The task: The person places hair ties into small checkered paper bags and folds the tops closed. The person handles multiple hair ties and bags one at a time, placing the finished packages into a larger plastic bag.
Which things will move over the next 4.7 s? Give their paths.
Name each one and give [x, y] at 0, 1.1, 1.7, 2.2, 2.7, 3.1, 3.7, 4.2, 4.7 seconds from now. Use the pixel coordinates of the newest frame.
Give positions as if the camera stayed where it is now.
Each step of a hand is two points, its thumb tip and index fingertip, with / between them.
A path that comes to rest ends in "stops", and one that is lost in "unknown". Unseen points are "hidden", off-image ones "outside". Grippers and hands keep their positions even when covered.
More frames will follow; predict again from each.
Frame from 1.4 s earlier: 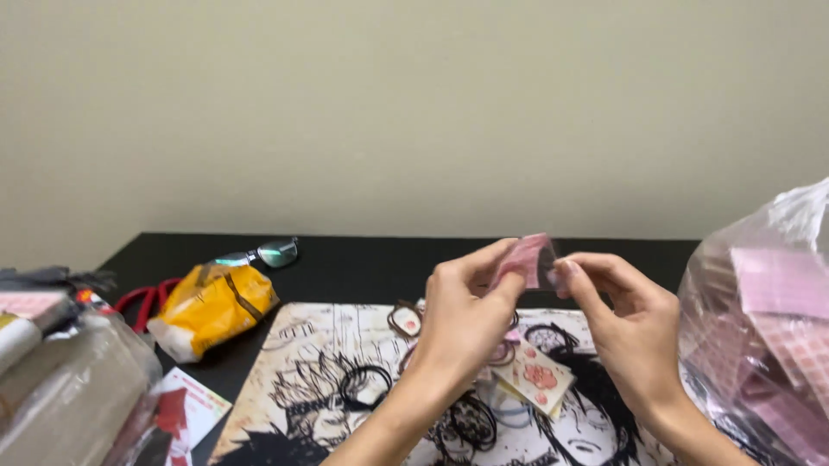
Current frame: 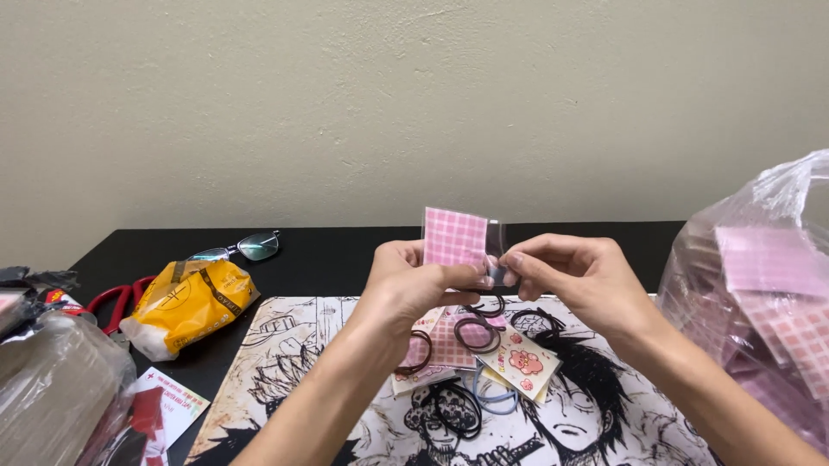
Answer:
small pink checkered bag: [457, 241] [423, 248] [466, 249] [469, 245] [474, 242] [464, 235] [475, 235] [496, 222] [491, 217]
grey-brown hair ties: [477, 334] [481, 305] [537, 253] [539, 250] [542, 248] [538, 234] [543, 231] [561, 221] [558, 210]
left hand: [480, 277]/[475, 263] [454, 244]/[446, 239] [514, 251]/[512, 231] [527, 250]/[519, 229] [529, 265]/[518, 227] [519, 248]/[513, 220] [538, 252]/[527, 221] [521, 232]/[514, 208] [522, 226]/[515, 199]
right hand: [509, 260]/[497, 257] [473, 295]/[465, 290] [514, 242]/[510, 241] [510, 239]/[510, 248] [517, 246]/[516, 228] [533, 219]/[504, 226] [510, 244]/[492, 246] [564, 193]/[509, 220] [534, 221]/[513, 211]

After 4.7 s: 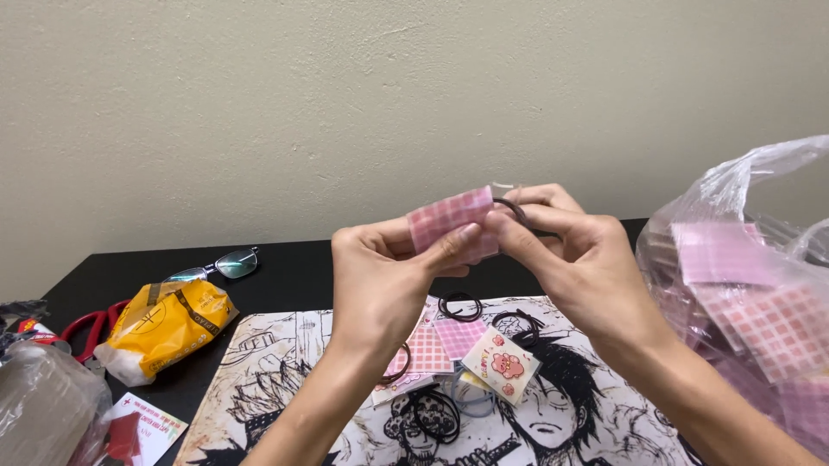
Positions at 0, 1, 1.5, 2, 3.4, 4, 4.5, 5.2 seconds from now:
small pink checkered bag: [453, 224] [495, 232] [478, 219] [486, 248] [491, 245] [467, 249] [464, 253] [503, 241]
left hand: [480, 232]/[476, 206] [477, 235]/[472, 215] [461, 230]/[443, 195] [483, 245]/[488, 234] [489, 251]/[494, 243] [484, 235]/[485, 225] [478, 236]/[478, 231] [491, 241]/[492, 250]
right hand: [494, 226]/[476, 218] [482, 241]/[456, 228] [505, 230]/[501, 190] [517, 224]/[503, 209] [498, 221]/[477, 228] [495, 236]/[483, 236] [498, 234]/[484, 230] [529, 220]/[521, 214]

